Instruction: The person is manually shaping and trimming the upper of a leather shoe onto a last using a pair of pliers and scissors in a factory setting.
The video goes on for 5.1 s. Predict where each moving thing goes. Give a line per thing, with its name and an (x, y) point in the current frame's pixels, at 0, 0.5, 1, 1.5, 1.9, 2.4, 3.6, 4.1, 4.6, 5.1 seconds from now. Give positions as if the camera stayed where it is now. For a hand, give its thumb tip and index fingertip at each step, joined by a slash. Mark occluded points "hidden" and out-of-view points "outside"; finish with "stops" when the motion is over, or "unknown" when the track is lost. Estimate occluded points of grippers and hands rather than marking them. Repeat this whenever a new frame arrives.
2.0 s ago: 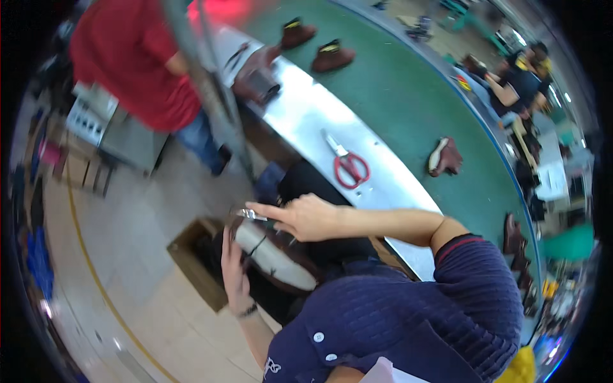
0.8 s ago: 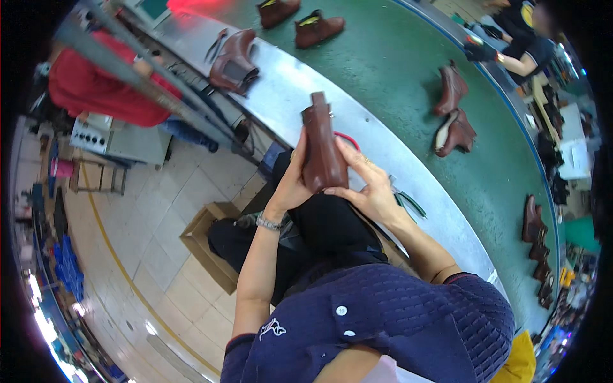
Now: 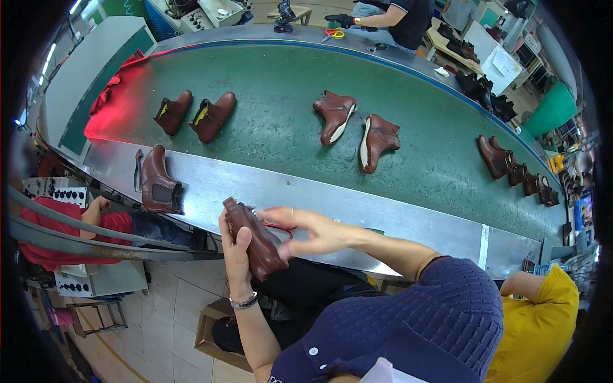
brown leather boot on a last: (257, 241) (275, 242) (264, 239) (247, 236) (259, 243) (245, 235) (244, 240) (248, 281) (280, 325) (287, 315)
green-handled lasting pliers: (374, 231) (374, 231) (374, 231) (374, 231) (374, 231) (374, 231) (374, 231) (374, 231) (374, 231) (342, 229)
left hand: (244, 228)/(231, 205) (274, 227)/(257, 212) (251, 218)/(243, 211) (235, 215)/(235, 216) (252, 222)/(246, 222) (213, 214)/(233, 211) (217, 241)/(219, 210) (218, 259)/(228, 248) (255, 317)/(261, 307) (265, 304)/(267, 299)
right hand: (282, 257)/(260, 215) (259, 223)/(254, 212) (237, 217)/(238, 204) (269, 247)/(256, 221) (282, 265)/(269, 240) (279, 273)/(252, 221) (271, 265)/(254, 231) (290, 305)/(257, 265) (282, 259)/(277, 245) (342, 224)/(341, 207)

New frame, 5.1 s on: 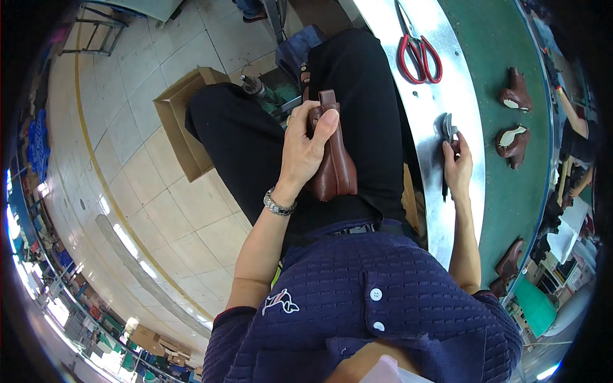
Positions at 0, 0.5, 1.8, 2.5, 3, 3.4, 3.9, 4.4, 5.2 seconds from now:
brown leather boot on a last: (332, 155) (323, 159) (312, 144) (310, 138) (314, 150) (312, 143) (310, 143) (307, 141) (306, 112)
green-handled lasting pliers: (448, 148) (372, 177) (357, 170) (350, 172) (352, 175) (360, 168) (429, 127) (434, 138) (434, 138)
left hand: (335, 116)/(326, 114) (316, 120)/(314, 114) (302, 97)/(308, 108) (292, 89)/(305, 101) (305, 107)/(310, 111) (296, 102)/(306, 109) (289, 102)/(307, 102) (285, 102)/(304, 108) (325, 164)/(290, 95)
right hand: (446, 145)/(456, 134) (360, 168)/(358, 172) (341, 180)/(353, 167) (337, 184)/(352, 163) (341, 184)/(349, 177) (354, 177)/(363, 156) (430, 135)/(429, 113) (331, 181)/(333, 148) (322, 155)/(325, 113)

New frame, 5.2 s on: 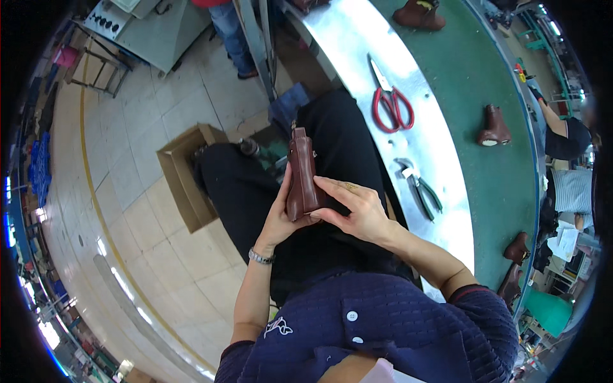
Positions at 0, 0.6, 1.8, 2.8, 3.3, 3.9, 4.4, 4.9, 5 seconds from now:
brown leather boot on a last: (303, 177) (230, 207) (278, 180) (278, 181) (276, 185) (260, 189) (265, 183) stops
green-handled lasting pliers: (418, 187) (416, 182) (171, 118) (184, 130) (147, 128) (425, 154) (411, 180) stops
red-handled scissors: (389, 99) (389, 99) (389, 99) (389, 99) (389, 99) (389, 99) (392, 105) (300, 228) (296, 225)
black zip tie: hidden (203, 210) (247, 166) (248, 165) (246, 167) (232, 171) (238, 162) stops
left hand: (321, 222)/(288, 161) (188, 192)/(211, 177) (236, 139)/(235, 118) (237, 137)/(233, 114) (235, 145)/(232, 120) (230, 148)/(228, 119) (210, 172)/(207, 150) (231, 168)/(235, 165) (227, 171)/(231, 164)
right hand: (318, 215)/(319, 179) (418, 191)/(425, 173) (258, 123)/(253, 77) (263, 137)/(240, 102) (229, 134)/(198, 94) (418, 171)/(437, 148) (396, 124)/(405, 114) (331, 251)/(311, 246) (317, 225)/(305, 247)

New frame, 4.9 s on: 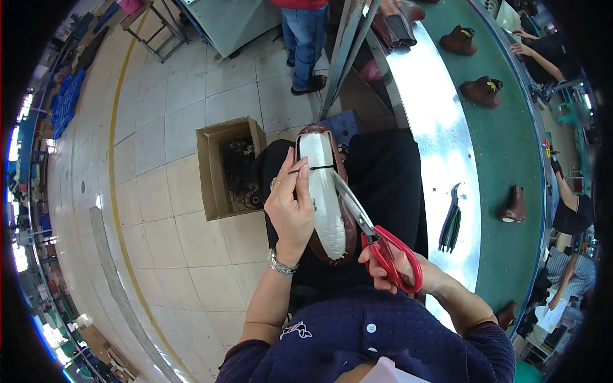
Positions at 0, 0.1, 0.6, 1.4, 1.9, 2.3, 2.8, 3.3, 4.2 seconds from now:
brown leather boot on a last: (326, 194) (326, 195) (327, 194) (320, 195) (317, 193) (344, 184) (344, 181) (378, 155) (361, 133)
green-handled lasting pliers: (451, 218) (451, 218) (451, 218) (450, 220) (454, 208) (455, 217) (458, 216) (470, 208) (405, 140)
red-handled scissors: (375, 237) (368, 234) (391, 220) (446, 144) stops
left hand: (308, 168)/(309, 166) (303, 170)/(306, 165) (313, 170)/(311, 163) (234, 177)/(200, 168) (288, 199)/(289, 217) (331, 202)/(325, 217) (390, 262)/(411, 239) (390, 149)/(390, 143) (364, 159)/(365, 111)
right hand: (398, 262)/(361, 260) (388, 239)/(356, 259) (374, 240)/(381, 248) (450, 190)/(459, 179) (448, 212)/(461, 203) (463, 213)/(459, 207) (465, 211)/(460, 204) (469, 208)/(469, 194) (399, 164)/(392, 132)

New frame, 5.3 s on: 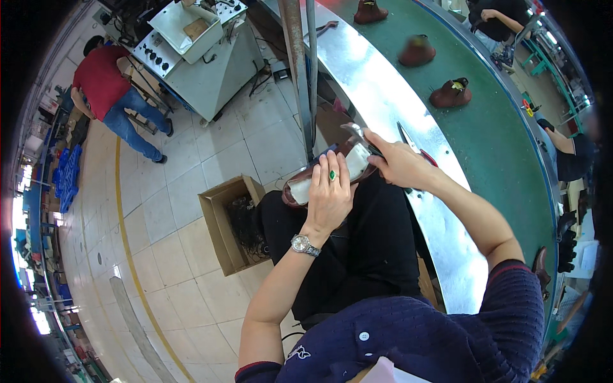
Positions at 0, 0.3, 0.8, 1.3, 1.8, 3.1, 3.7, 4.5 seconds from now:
brown leather boot on a last: (330, 173) (328, 174) (324, 174) (327, 168) (324, 169) (308, 231) (314, 229) (315, 235)
green-handled lasting pliers: (368, 144) (367, 143) (350, 140) (343, 138) (330, 155) (348, 206) (321, 238) (290, 196)
left hand: (352, 182)/(338, 154) (348, 183)/(335, 156) (340, 180)/(335, 158) (326, 185)/(319, 159) (328, 187)/(322, 167) (320, 246)/(296, 242) (300, 244)/(301, 226) (304, 217)/(301, 195)
right hand: (371, 155)/(364, 127) (371, 156)/(362, 129) (361, 162)/(349, 125) (356, 168)/(340, 130) (347, 175)/(330, 136) (358, 224)/(340, 195) (346, 248)/(313, 226) (314, 196)/(276, 190)

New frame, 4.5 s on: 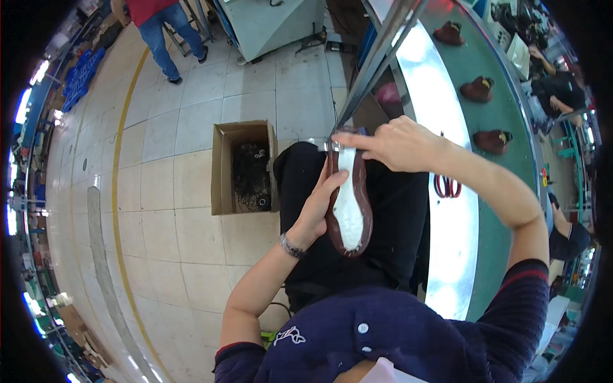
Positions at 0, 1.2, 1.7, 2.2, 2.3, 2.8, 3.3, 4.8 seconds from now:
brown leather boot on a last: (348, 194) (344, 190) (344, 190) (344, 188) (345, 189) (348, 186) (355, 189) (372, 233)
green-handled lasting pliers: (343, 146) (336, 173) (339, 192) (328, 209) (339, 206) (342, 241) (346, 207) (402, 259)
left hand: (345, 173)/(342, 153) (334, 195)/(339, 178) (343, 211)/(344, 190) (354, 231)/(356, 216) (354, 234)/(357, 218) (356, 236)/(359, 222) (366, 240)/(330, 237) (363, 261)/(356, 188)
right hand: (365, 156)/(332, 134) (359, 188)/(331, 156) (365, 205)/(329, 178) (366, 216)/(326, 188) (372, 213)/(329, 189) (372, 239)/(325, 250) (391, 219)/(347, 211) (395, 243)/(391, 268)

